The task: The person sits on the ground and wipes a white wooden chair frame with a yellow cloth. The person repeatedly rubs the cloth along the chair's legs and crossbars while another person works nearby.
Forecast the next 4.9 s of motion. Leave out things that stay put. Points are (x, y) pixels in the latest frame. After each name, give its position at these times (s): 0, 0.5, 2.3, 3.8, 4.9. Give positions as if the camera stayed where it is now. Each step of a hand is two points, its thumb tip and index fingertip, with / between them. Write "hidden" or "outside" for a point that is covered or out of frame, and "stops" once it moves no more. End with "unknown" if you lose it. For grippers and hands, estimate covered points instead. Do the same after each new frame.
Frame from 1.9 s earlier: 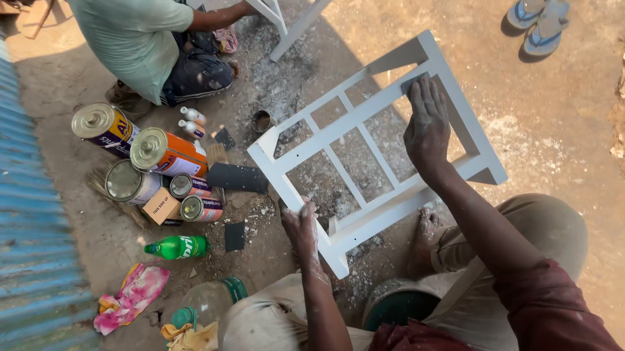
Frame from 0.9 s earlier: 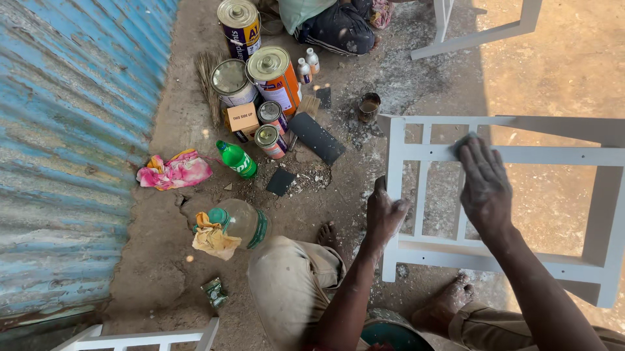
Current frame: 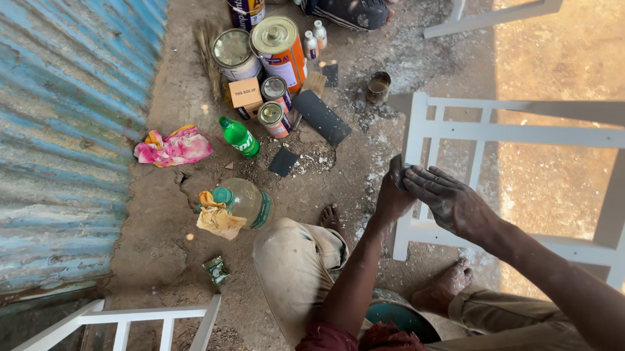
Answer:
white wooden chair frame: (518, 180) (398, 109) (384, 161) (481, 121) (489, 175)
small gray sandpaper piece: (403, 175) (618, 320) (387, 60) stops
yellow cloth: (219, 217) hidden (191, 229) (499, 224) outside
left hand: (432, 180)/(404, 150) (325, 120)/(322, 118) (198, 228)/(186, 227) (406, 137)/(402, 136) (414, 208)/(403, 187)
right hand: (432, 181)/(409, 165) outside unknown

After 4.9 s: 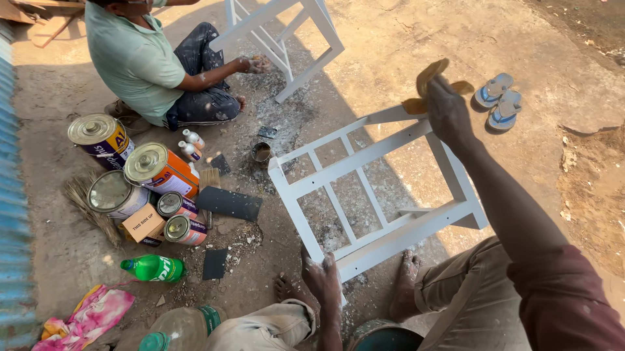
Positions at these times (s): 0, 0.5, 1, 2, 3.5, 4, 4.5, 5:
white wooden chair frame: (371, 190) (370, 177) (375, 175) (361, 157) (351, 164) (369, 182) (377, 201) (391, 193)
yellow cloth: (433, 86) (485, 196) (313, 168) (326, 205) (346, 160) (380, 217) (430, 158) (372, 185)
left hand: (329, 254)/(310, 240) (323, 233)/(309, 225) (322, 246)/(301, 232) (303, 188)/(308, 202) (301, 201)/(284, 202) (274, 156)/(247, 153) (291, 179)/(277, 171) (296, 177)/(284, 172)
right hand: (427, 101)/(428, 92) (496, 209)/(487, 203) (301, 184)/(292, 173) (334, 199)/(322, 190) (345, 171)/(344, 164) (384, 218)/(380, 211) (435, 163)/(435, 147) (360, 168)/(366, 170)

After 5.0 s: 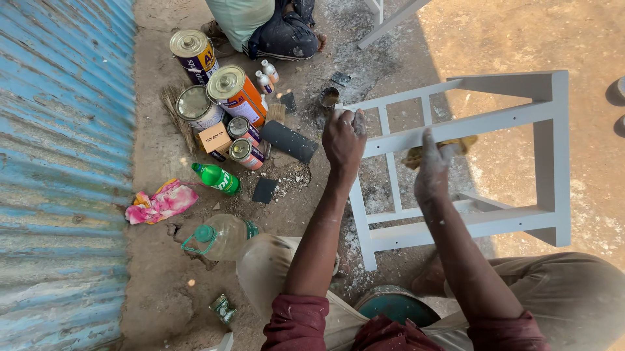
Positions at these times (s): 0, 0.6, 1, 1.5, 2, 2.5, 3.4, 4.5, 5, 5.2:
white wooden chair frame: (457, 168) (457, 165) (461, 165) (461, 161) (444, 157) (444, 161) (430, 165) (431, 158) stops
yellow cloth: (439, 152) (389, 190) (396, 167) (362, 175) (365, 174) (378, 246) (411, 226) (506, 136) (533, 205) (532, 129)
right hand: (432, 130)/(438, 135) (406, 178)/(392, 176) (423, 144)/(414, 144) (375, 150)/(372, 151) (355, 192)/(360, 180) (387, 247)/(380, 238) (396, 265)/(395, 227) (521, 155)/(513, 147) (537, 193)/(540, 193) (519, 146)/(517, 132)

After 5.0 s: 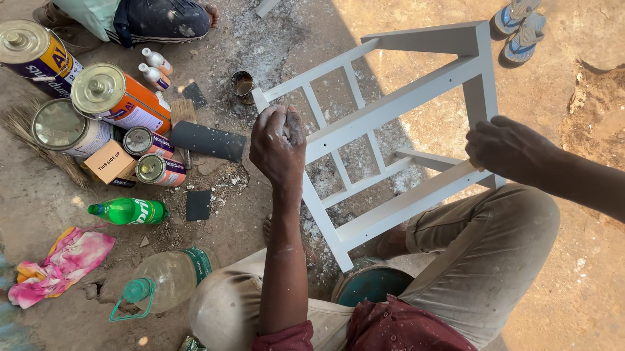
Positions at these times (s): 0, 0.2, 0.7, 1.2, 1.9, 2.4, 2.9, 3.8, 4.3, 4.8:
white wooden chair frame: (381, 141) (380, 145) (381, 143) (380, 136) (381, 135) (368, 114) (371, 98) (398, 133) (385, 126) (381, 114)
yellow cloth: (478, 164) (466, 92) (448, 108) (467, 159) (477, 151) (382, 189) (475, 90) (514, 62) (436, 59) (432, 45)
left hand: (291, 113)/(282, 110) (289, 113)/(282, 112) (289, 110)/(282, 111) (286, 108)/(278, 109) (280, 92)/(273, 102) (286, 118)/(254, 104) (304, 150)/(300, 161) (286, 121)/(256, 109) (279, 105)/(273, 105) (300, 81)/(285, 79)
right hand: (479, 152)/(481, 151) (458, 111)/(454, 97) (466, 123)/(461, 108) (483, 162)/(471, 159) (479, 166)/(482, 146) (407, 186)/(390, 173) (475, 80)/(468, 73) (512, 63)/(515, 46) (432, 88)/(442, 61) (417, 61)/(433, 36)

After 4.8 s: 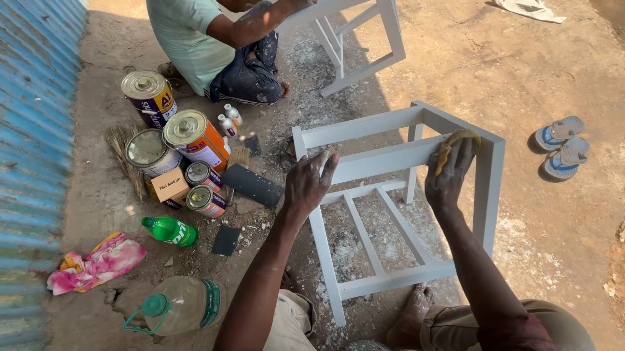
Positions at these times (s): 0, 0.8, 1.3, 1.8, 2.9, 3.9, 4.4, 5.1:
white wooden chair frame: (400, 195) (402, 199) (406, 203) (406, 201) (417, 202) (406, 201) (407, 193) (405, 195)
yellow cloth: (455, 146) (379, 163) (334, 185) (340, 172) (335, 214) (332, 261) (348, 237) (312, 189)
left hand: (334, 154)/(325, 150) (321, 149)/(315, 143) (310, 144)/(309, 140) (324, 151)/(318, 148) (321, 147)/(321, 139) (320, 139)/(319, 151) (320, 137)/(322, 139) (324, 133)/(330, 134)
right hand: (440, 157)/(456, 139) (366, 178)/(373, 158) (338, 215)/(323, 207) (339, 196)/(322, 180) (338, 216)/(327, 199) (320, 273)/(336, 250) (339, 238)/(336, 235) (320, 225)/(312, 203)

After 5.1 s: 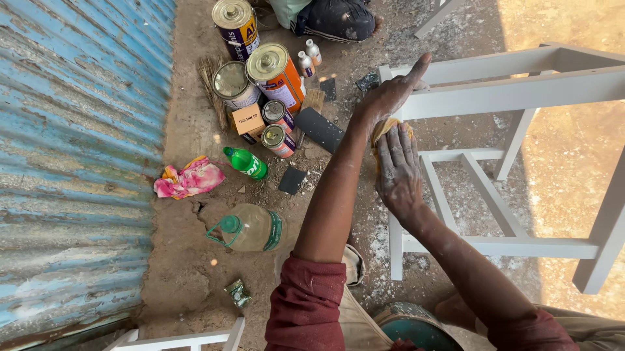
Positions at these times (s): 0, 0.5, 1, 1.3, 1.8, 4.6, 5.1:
yellow cloth: (389, 131) (380, 126) (384, 251) (432, 238) (401, 186) (409, 222) (589, 218)
left hand: (419, 66)/(421, 71) (419, 59)/(417, 70) (418, 67)/(423, 38) (420, 65)/(417, 72) (419, 80)/(427, 104) unknown
right hand: (387, 170)/(385, 146) (381, 154)/(383, 128) (398, 262)/(389, 245) (431, 224)/(422, 233) (388, 173)/(394, 166) (419, 234)/(416, 215) (566, 232)/(588, 215)

